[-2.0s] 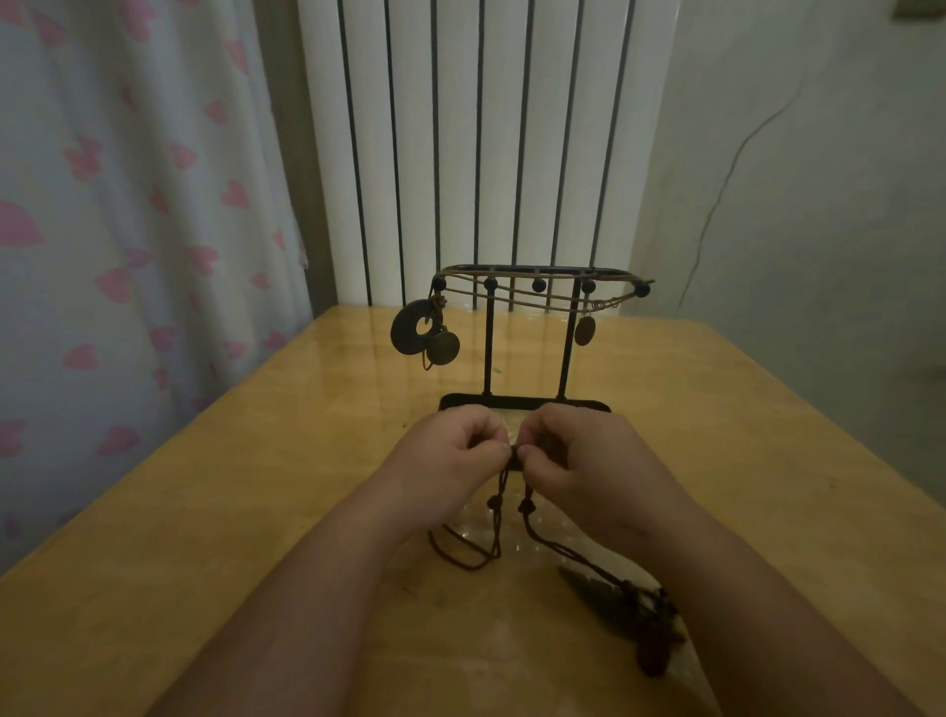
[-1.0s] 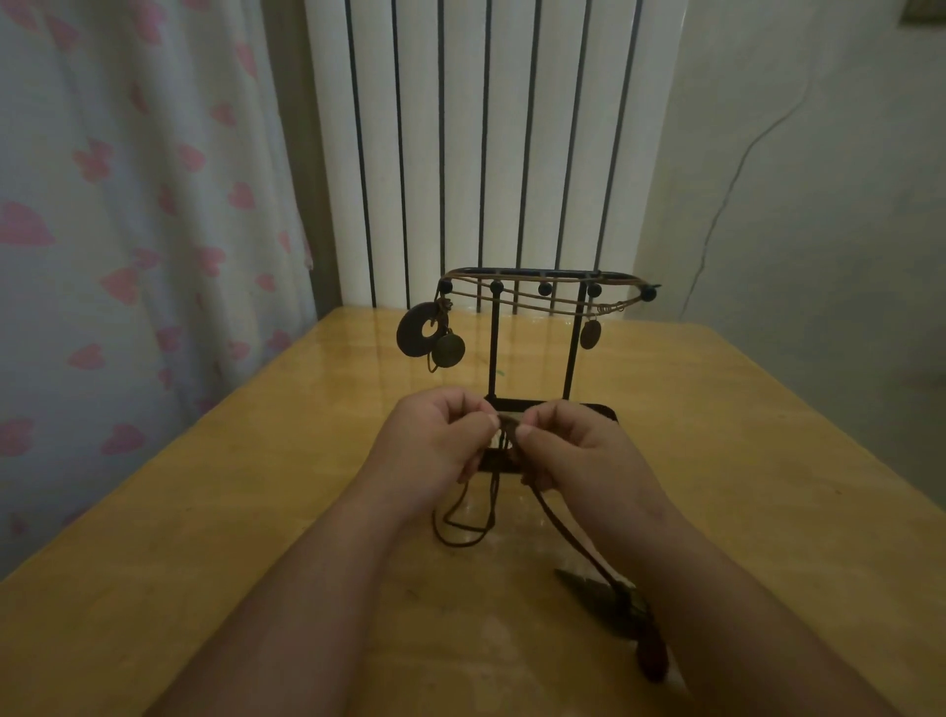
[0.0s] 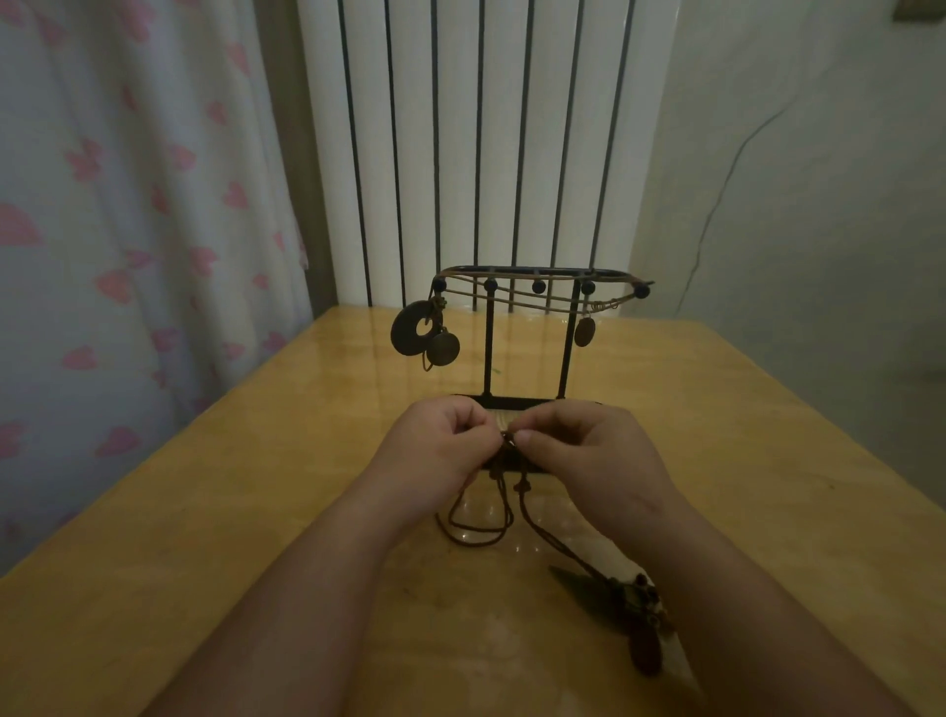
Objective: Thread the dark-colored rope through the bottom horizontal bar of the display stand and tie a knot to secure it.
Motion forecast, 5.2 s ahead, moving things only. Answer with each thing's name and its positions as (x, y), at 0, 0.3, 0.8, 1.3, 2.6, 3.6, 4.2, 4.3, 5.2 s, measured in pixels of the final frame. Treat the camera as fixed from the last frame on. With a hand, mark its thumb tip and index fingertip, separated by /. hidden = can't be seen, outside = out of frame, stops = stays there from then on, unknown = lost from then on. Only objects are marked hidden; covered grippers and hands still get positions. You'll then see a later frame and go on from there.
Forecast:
dark cord necklace with feather pendant: (544, 535) (545, 536) (575, 511) (572, 508) (566, 517) (547, 515) (544, 518) (548, 518) (539, 517)
left hand: (500, 428)/(506, 444) (503, 421)/(506, 443) (493, 429)/(501, 446) (495, 437)/(501, 455) (502, 434)/(514, 413) (479, 425)/(519, 421) (515, 442)/(535, 437) (520, 449)/(541, 450) (514, 466)/(533, 466)
right hand: (516, 430)/(503, 419) (517, 430)/(505, 432) (531, 417)/(514, 424) (540, 417)/(518, 402) (529, 442)/(515, 427) (565, 401)/(543, 406) (560, 413)/(537, 401) (567, 409)/(547, 397) (560, 393)/(545, 397)

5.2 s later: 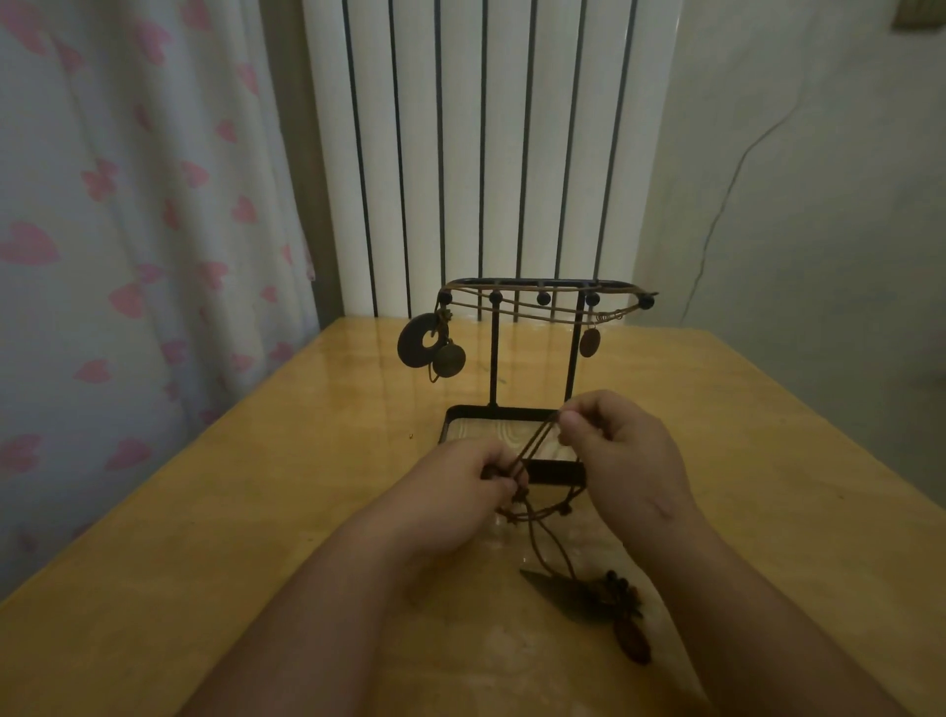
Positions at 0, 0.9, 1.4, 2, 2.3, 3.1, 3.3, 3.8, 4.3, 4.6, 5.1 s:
dark cord necklace with feather pendant: (547, 529) (554, 529) (557, 527) (538, 545) (532, 550) (495, 555) (492, 560) (508, 546) (511, 544) (519, 545) (565, 480)
left hand: (521, 477)/(540, 478) (505, 452)/(533, 457) (509, 455)/(525, 443) (469, 443)/(526, 443) (466, 432)/(520, 433) (495, 430)/(519, 400) (519, 447)/(541, 428) (514, 440)/(519, 429) (497, 412)/(517, 416) (498, 411)/(516, 414) (411, 370)/(437, 375)
right hand: (567, 404)/(551, 408) (542, 425)/(528, 433) (596, 389)/(580, 391) (578, 412)/(568, 380) (529, 464)/(496, 447) (556, 441)/(537, 441) (544, 442)/(533, 444) (538, 447)/(530, 434) (526, 453)/(520, 445) (521, 459)/(513, 443) (571, 459)/(528, 448)

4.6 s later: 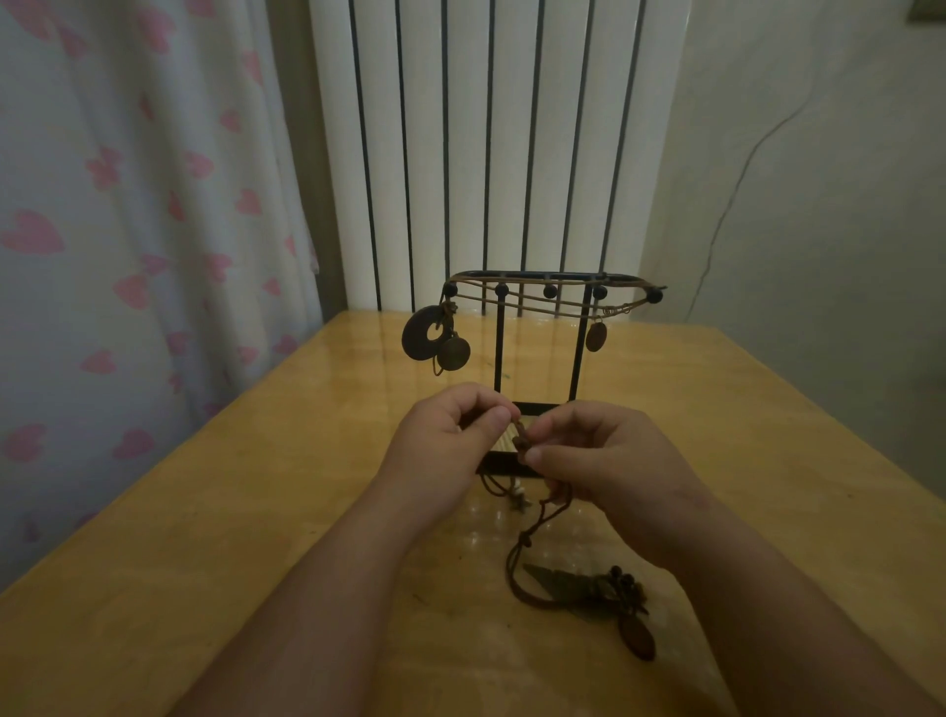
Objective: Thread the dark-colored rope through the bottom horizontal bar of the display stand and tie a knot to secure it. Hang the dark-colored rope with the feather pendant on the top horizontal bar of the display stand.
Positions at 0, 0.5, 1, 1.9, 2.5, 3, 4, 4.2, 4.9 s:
dark cord necklace with feather pendant: (523, 540) (571, 475) (554, 463) (565, 514) (564, 515) (574, 513) (569, 527) (572, 532) (575, 541)
left hand: (504, 404)/(522, 408) (415, 362)/(442, 368) (416, 370)/(439, 393) (517, 430)/(536, 429) (519, 434)/(533, 434) (500, 435)/(516, 402) (525, 468)/(529, 475) (528, 469)/(528, 478) (532, 455)/(536, 474)
right hand: (527, 453)/(518, 437) (577, 453)/(533, 442) (571, 458)/(553, 451) (568, 441)/(544, 433) (534, 445)/(527, 442) (537, 445)/(527, 435) (528, 465)/(516, 462) (526, 470)/(516, 463) (523, 479)/(535, 480)

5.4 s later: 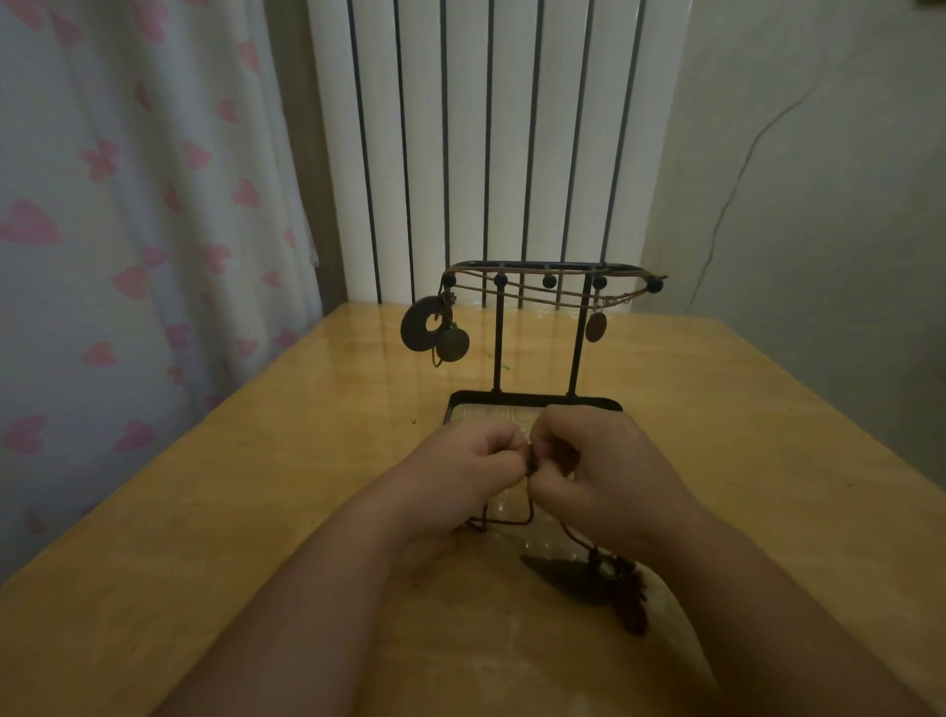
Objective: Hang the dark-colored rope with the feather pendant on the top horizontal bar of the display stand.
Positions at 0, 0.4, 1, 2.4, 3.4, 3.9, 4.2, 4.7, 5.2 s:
dark cord necklace with feather pendant: (568, 532) (563, 507) (558, 498) (536, 491) (509, 486) (517, 478) (517, 479) (521, 475) (514, 485)
left hand: (532, 460)/(543, 476) (522, 429)/(528, 451) (510, 425)/(518, 447) (491, 417)/(496, 446) (464, 413)/(482, 398) (483, 429)/(502, 422) (511, 443)/(518, 424) (529, 441)/(538, 436) (499, 410)/(519, 435)
right hand: (523, 469)/(533, 472) (529, 440)/(538, 447) (537, 418)/(525, 425) (552, 414)/(545, 424) (532, 422)/(525, 442) (576, 389)/(555, 407) (576, 385)/(551, 415) (599, 369)/(568, 393) (592, 407)/(571, 397)

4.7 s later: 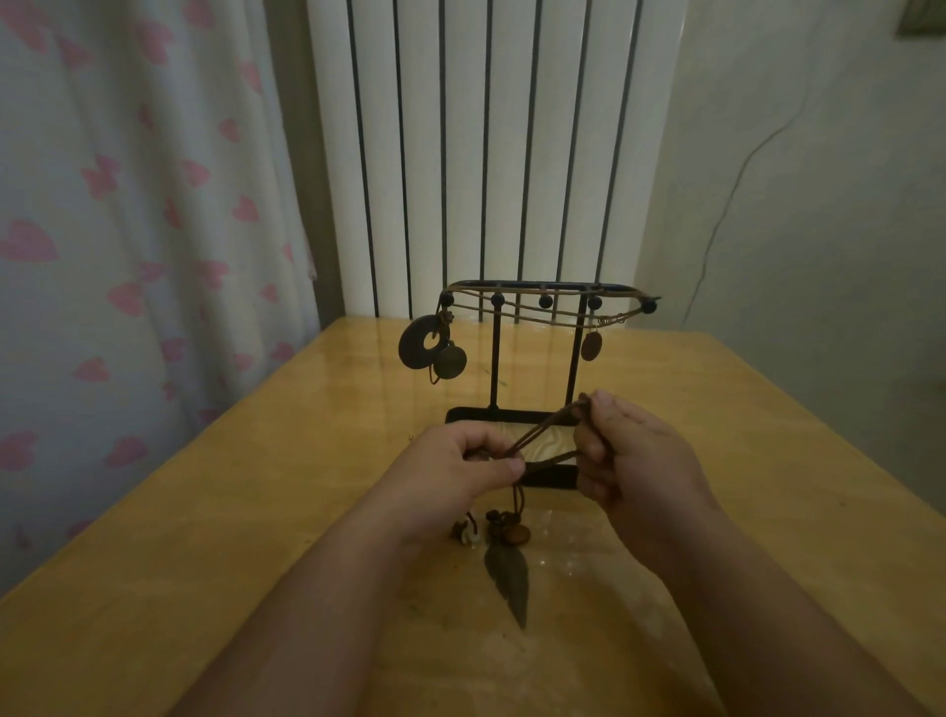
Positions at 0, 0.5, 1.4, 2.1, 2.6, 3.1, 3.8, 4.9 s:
dark cord necklace with feather pendant: (517, 495) (510, 505) (531, 500) (529, 496) (511, 509) (529, 514) (554, 482) (542, 498)
left hand: (525, 461)/(534, 456) (495, 430)/(515, 455) (481, 438)/(500, 435) (497, 467)/(525, 431) (504, 430)/(520, 415) (489, 407)/(500, 422) (496, 418)/(475, 438) (491, 440)/(503, 416)
right hand: (594, 390)/(564, 413) (587, 427)/(566, 416) (631, 369)/(607, 365) (602, 389)/(575, 382) (546, 421)/(515, 426) (537, 456)/(535, 478) (560, 466)/(550, 503) (533, 469)/(531, 451)

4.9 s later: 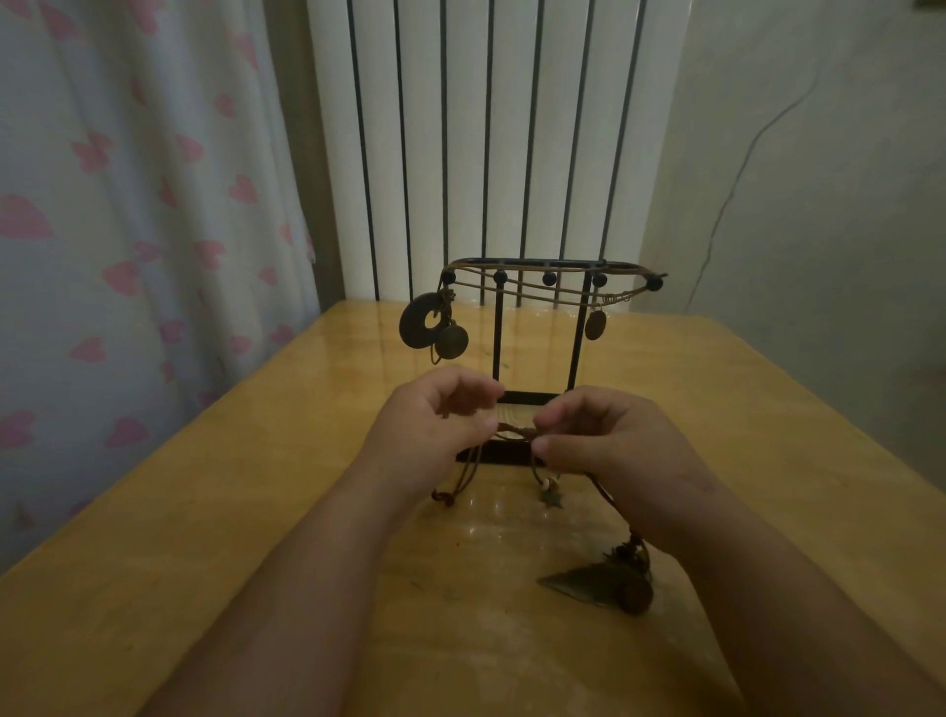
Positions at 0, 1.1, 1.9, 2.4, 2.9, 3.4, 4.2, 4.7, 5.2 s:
dark cord necklace with feather pendant: (544, 476) (577, 486) (580, 489) (584, 490) (584, 488) (582, 493) (578, 496) (573, 517) (597, 545)
left hand: (492, 418)/(505, 394) (521, 430)/(528, 429) (524, 428)/(532, 425) (526, 435)/(524, 428) (522, 437)/(526, 436) (527, 427)/(524, 441) (517, 431)/(521, 440) (517, 446)/(520, 458) (524, 454)/(529, 461)
right hand: (535, 447)/(533, 429) (537, 431)/(541, 424) (537, 438)/(553, 417) (537, 441)/(553, 418) (537, 440)/(553, 417) (539, 438)/(560, 415) (534, 437)/(525, 433) (524, 458)/(523, 455) (522, 467)/(531, 467)

